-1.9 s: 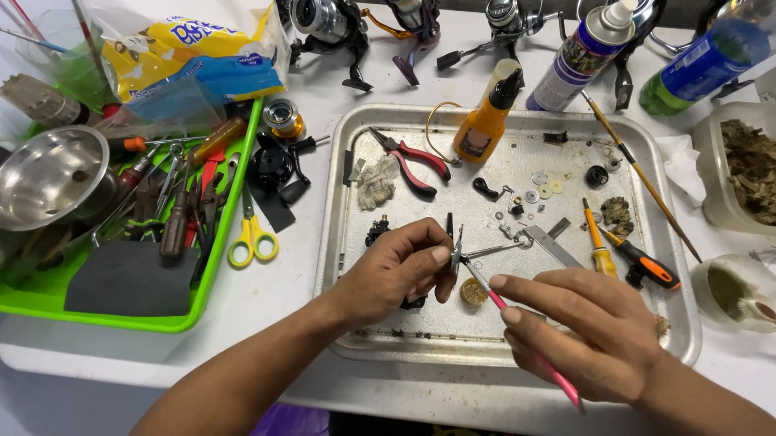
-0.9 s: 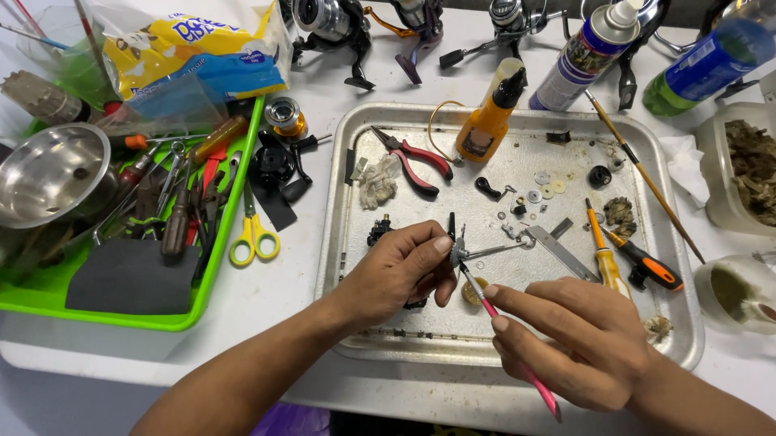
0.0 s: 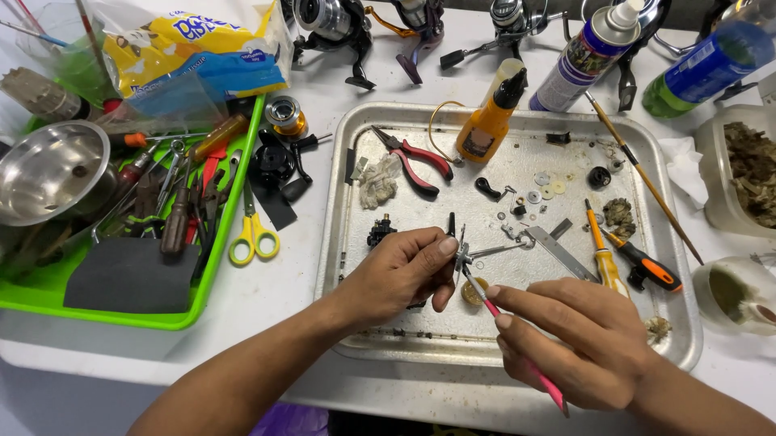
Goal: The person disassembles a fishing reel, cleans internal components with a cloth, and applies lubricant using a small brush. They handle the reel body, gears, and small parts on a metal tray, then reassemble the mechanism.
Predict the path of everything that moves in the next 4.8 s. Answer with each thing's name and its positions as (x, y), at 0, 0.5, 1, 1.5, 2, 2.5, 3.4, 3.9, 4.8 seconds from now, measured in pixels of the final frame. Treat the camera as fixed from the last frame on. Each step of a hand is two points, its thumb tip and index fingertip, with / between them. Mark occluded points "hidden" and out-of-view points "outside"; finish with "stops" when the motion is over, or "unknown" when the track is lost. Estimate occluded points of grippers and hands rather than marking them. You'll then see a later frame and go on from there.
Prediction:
pink-handled small brush: (515, 337) (512, 337) (516, 332) (509, 339) (499, 338) (506, 339) (620, 218) (599, 219) (573, 220)
metal drive gear with shaft: (462, 256) (461, 259) (460, 260) (455, 261) (451, 257) (452, 259) (443, 229) (439, 227) (444, 233)
left hand: (456, 246)/(449, 281) (457, 243)/(442, 289) (456, 243)/(439, 291) (453, 237)/(437, 291) (446, 230)/(429, 283) (448, 231)/(430, 287) (431, 222)/(426, 254) (427, 220)/(425, 250) (430, 223)/(438, 258)
right hand: (505, 338)/(507, 321) (499, 343)/(503, 318) (509, 342)/(506, 312) (497, 343)/(499, 320) (489, 338)/(492, 321) (495, 345)/(498, 323) (609, 210)/(583, 210) (548, 246)/(522, 246) (487, 267)/(483, 262)

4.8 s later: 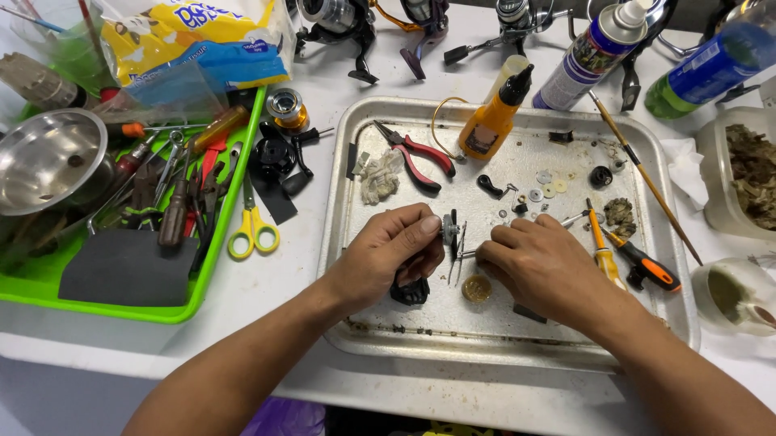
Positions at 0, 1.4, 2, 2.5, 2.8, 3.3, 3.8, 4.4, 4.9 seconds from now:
pink-handled small brush: (575, 218) hidden hidden hidden hidden (589, 245) (613, 208) (520, 265) (515, 266)
metal drive gear with shaft: (447, 229) (472, 256) (474, 256) (479, 265) (477, 258) (444, 221) (440, 216) (446, 220) (450, 224)
left hand: (433, 219)/(441, 255) (465, 252)/(459, 282) (465, 255)/(463, 282) (475, 272)/(472, 282) (468, 262)/(472, 278) (432, 217)/(432, 247) (427, 218)/(434, 229) (434, 219)/(445, 244) (438, 223)/(445, 253)
right hand: (488, 264)/(483, 260) (487, 264)/(488, 254) (486, 268)/(494, 251) (485, 270)/(495, 261) (498, 270)/(501, 251) (638, 211)/(578, 233) (603, 215)/(610, 209) (499, 283)/(491, 272) (493, 284)/(487, 275)

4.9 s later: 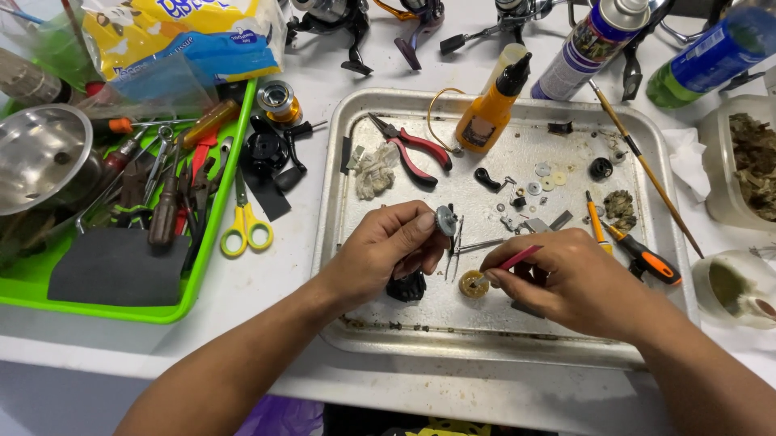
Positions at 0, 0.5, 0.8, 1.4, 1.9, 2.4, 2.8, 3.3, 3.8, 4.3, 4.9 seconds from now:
pink-handled small brush: (512, 262) (607, 240) (598, 250) (591, 255) (583, 255) (599, 264) (598, 279) (572, 341) (565, 351) (541, 346) (537, 339)
metal drive gear with shaft: (445, 220) (467, 259) (478, 282) (478, 286) (475, 284) (473, 279) (471, 265) (471, 261) (470, 259) (467, 256) (463, 251)
left hand: (433, 219)/(440, 250) (454, 259)/(462, 275) (467, 280)/(468, 292) (466, 284)/(473, 293) (465, 282)/(475, 280) (464, 278)/(475, 271) (461, 268)/(471, 269) (461, 265)/(465, 275) (460, 261)/(466, 273) (457, 253)/(465, 273) (452, 245)/(465, 277)
right hand: (490, 281)/(484, 272) (588, 247)/(564, 241) (574, 262)/(549, 254) (570, 269)/(543, 264) (564, 265)/(538, 262) (573, 273)/(552, 267) (569, 282)/(548, 271) (524, 315)/(530, 294) (526, 328)/(526, 302) (510, 328)/(513, 305) (511, 324)/(510, 301)

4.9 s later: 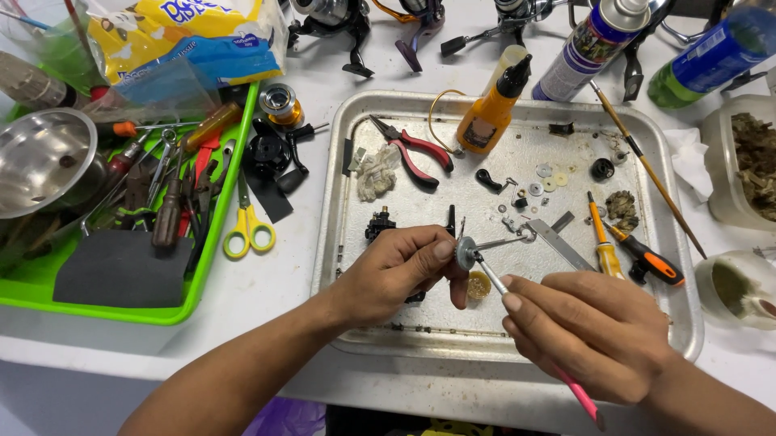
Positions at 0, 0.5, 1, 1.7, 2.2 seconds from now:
pink-handled small brush: (538, 339) (547, 336) (553, 342) (664, 287) (559, 240)
left hand: (453, 246)/(466, 278) (462, 258)/(468, 276) (465, 265)/(461, 267) (463, 267)/(460, 254) (468, 267)/(461, 253)
right hand: (513, 324)/(512, 301) (511, 308)/(514, 294) (517, 320)/(517, 303) (626, 268)/(598, 240) (538, 253)/(511, 229)

